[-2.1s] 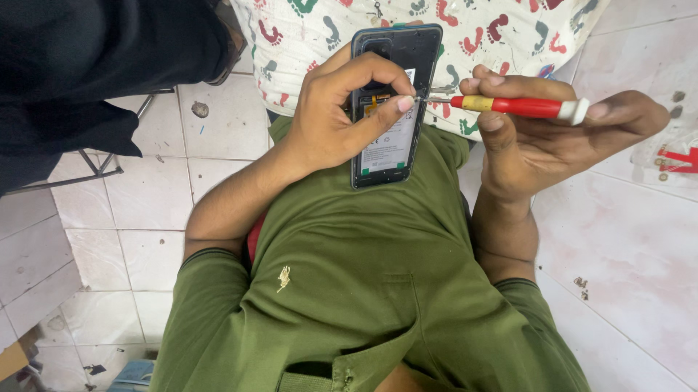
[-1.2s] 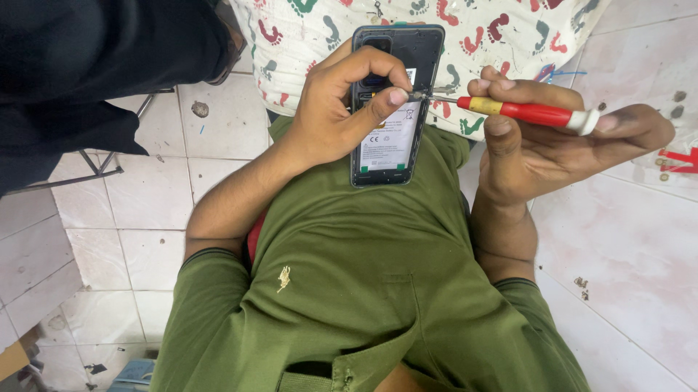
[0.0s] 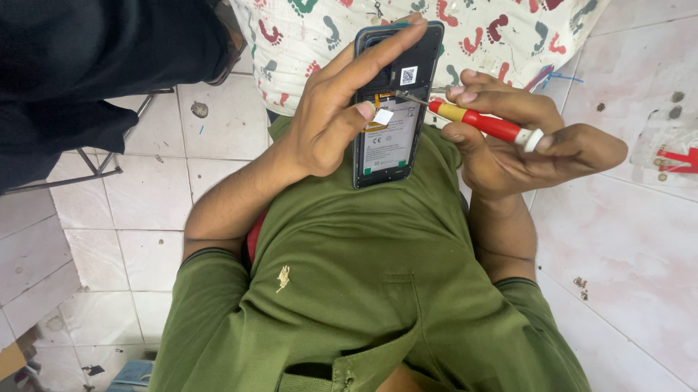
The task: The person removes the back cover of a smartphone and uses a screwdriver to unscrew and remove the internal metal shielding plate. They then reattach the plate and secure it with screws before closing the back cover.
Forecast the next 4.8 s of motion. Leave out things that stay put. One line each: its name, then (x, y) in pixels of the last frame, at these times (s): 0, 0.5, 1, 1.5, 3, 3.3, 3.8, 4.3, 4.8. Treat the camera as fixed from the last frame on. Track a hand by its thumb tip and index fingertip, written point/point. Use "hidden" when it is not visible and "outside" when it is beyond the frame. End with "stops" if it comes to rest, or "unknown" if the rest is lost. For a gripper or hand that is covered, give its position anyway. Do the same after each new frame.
red and yellow screwdriver with white cap: (471, 118) (455, 123) (440, 112) (441, 110) (489, 124) (494, 111) (461, 92) (438, 99) (425, 84)
left hand: (366, 110)/(405, 37) (362, 110)/(410, 23) (349, 90)/outside (342, 88)/outside (393, 91)/(395, 82) (402, 90)/(399, 78) (401, 104)/(383, 6) (392, 101)/(385, 12) (367, 93)/(384, 7)
right hand: (448, 115)/(522, 100) (416, 121)/(500, 117) (397, 114)/(473, 123) (404, 114)/(467, 122) (478, 118)/(555, 135) (466, 113)/(577, 117) (439, 96)/(548, 101) (409, 98)/(504, 98) (402, 91)/(484, 94)

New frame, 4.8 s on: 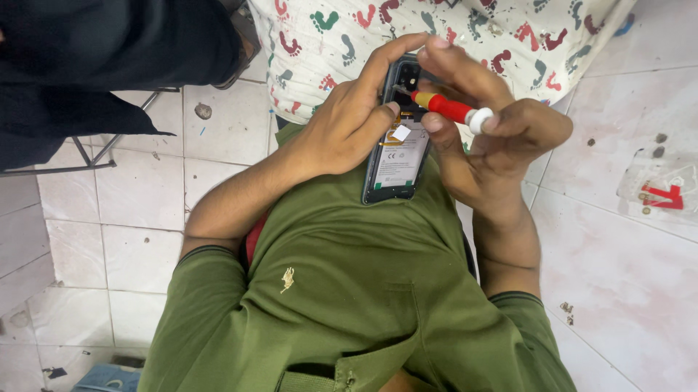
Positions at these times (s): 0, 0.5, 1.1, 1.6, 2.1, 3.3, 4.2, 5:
red and yellow screwdriver with white cap: (441, 105) (432, 110) (455, 108) (498, 118) (498, 123) (503, 126) (481, 122) (475, 96)
left hand: (382, 110)/(406, 35) (380, 111)/(403, 37) (395, 110)/(406, 37) (413, 126)/(410, 101) (408, 129)/(401, 118) (412, 127)/(406, 111) (417, 121)/(404, 63) (414, 111)/(404, 57)
right hand: (418, 110)/(493, 118) (404, 107)/(490, 111) (427, 109)/(512, 100) (480, 129)/(571, 120) (482, 127)/(570, 123) (498, 135)/(590, 115) (462, 108)/(534, 116) (444, 93)/(518, 95)

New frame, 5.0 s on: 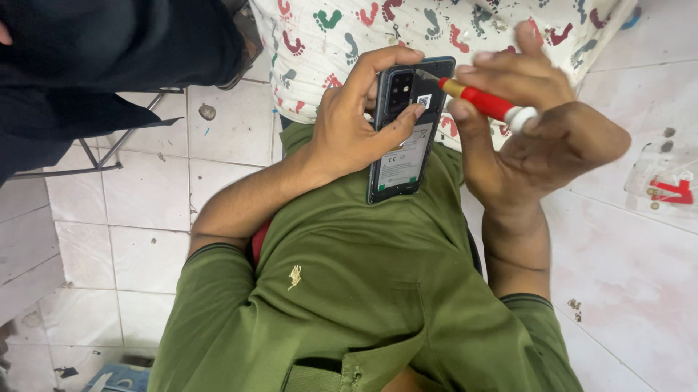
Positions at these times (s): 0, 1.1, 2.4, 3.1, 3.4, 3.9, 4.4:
red and yellow screwdriver with white cap: (476, 97) (501, 114) (505, 125) (487, 118) (468, 125) (467, 116) (456, 104)
left hand: (415, 112)/(405, 58) (412, 115)/(414, 106) (407, 115)/(401, 105) (411, 117)/(420, 56) (408, 107)/(419, 53) (407, 106)/(420, 54) (402, 103)/(416, 54)
right hand: (445, 93)/(519, 95) (483, 108)/(573, 118) (495, 132)/(608, 129) (469, 119)/(562, 141) (440, 117)/(528, 145) (427, 109)/(517, 126) (433, 102)/(512, 112)

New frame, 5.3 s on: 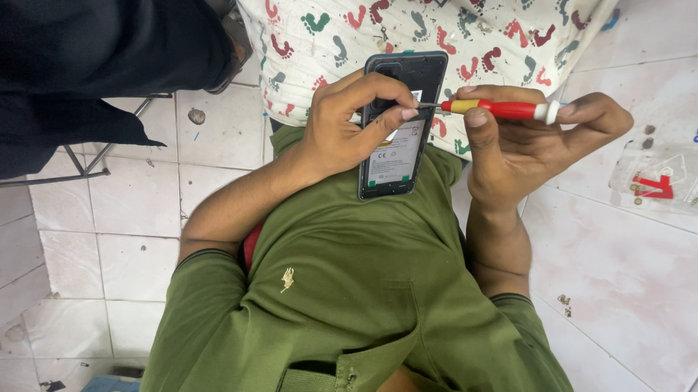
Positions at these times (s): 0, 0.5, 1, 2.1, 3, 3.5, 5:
black smartphone with exposed battery: (397, 124) (397, 124) (396, 123) (389, 119) (388, 116) (387, 114) (394, 110)
red and yellow screwdriver with white cap: (489, 109) (496, 120) (487, 115) (457, 134) (450, 101) (473, 100) (506, 106)
left hand: (407, 113)/(406, 102) (405, 111)/(399, 101) (403, 104)/(400, 94) (405, 99)/(402, 42) (406, 86)/(409, 28) (404, 89)/(420, 48) (417, 97)/(416, 82)
right hand: (480, 107)/(558, 94) (493, 120)/(571, 124) (475, 114)/(564, 121) (446, 136)/(508, 149) (427, 107)/(491, 109) (447, 101)/(518, 107) (489, 98)/(578, 120)

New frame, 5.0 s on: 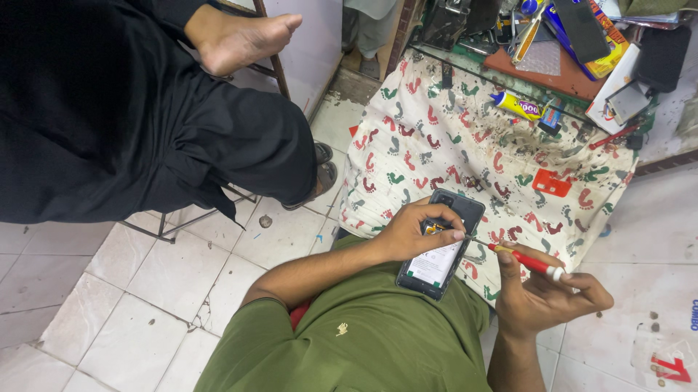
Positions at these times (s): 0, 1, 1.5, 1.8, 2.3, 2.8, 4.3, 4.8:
red and yellow screwdriver with white cap: (518, 257) (516, 250) (535, 253) (531, 248) (512, 243) (506, 234) (503, 235) (515, 247)
left hand: (459, 239)/(458, 231) (456, 241)/(453, 233) (460, 245)/(460, 184) (462, 239)/(461, 182) (457, 233)/(461, 183) (455, 231)/(460, 184) (452, 235)/(460, 189) (458, 243)/(462, 229)
right hand: (507, 249)/(565, 275) (513, 249)/(564, 266) (522, 245)/(577, 274) (517, 240)/(574, 269) (495, 237)/(546, 254) (493, 230)/(538, 251) (485, 231)/(530, 251) (504, 242)/(559, 270)

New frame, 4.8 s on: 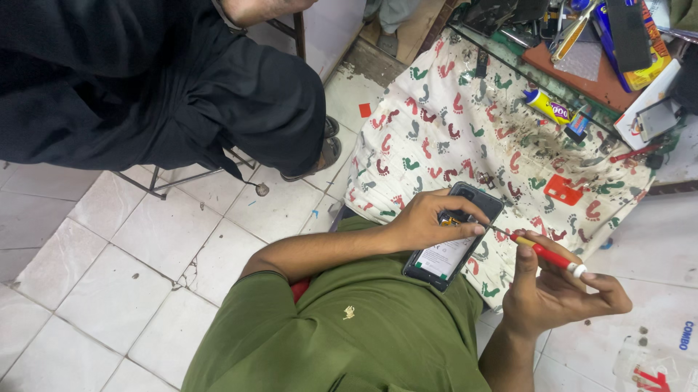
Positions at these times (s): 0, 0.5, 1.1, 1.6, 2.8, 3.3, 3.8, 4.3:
red and yellow screwdriver with white cap: (538, 248) (532, 250) (531, 253) (541, 253) (531, 256) (538, 258) (554, 258) (543, 251)
left hand: (476, 237)/(482, 223) (477, 239)/(481, 226) (475, 239)/(473, 225) (475, 238)/(473, 226) (474, 241)/(472, 228) (476, 243)/(475, 230) (476, 237)/(493, 186) (476, 237)/(489, 180)
right hand: (527, 243)/(581, 277) (522, 245)/(576, 271) (524, 245)/(582, 275) (533, 252)/(589, 280) (527, 257)/(575, 281) (525, 252)/(583, 282) (543, 250)/(592, 289) (528, 244)/(579, 278)

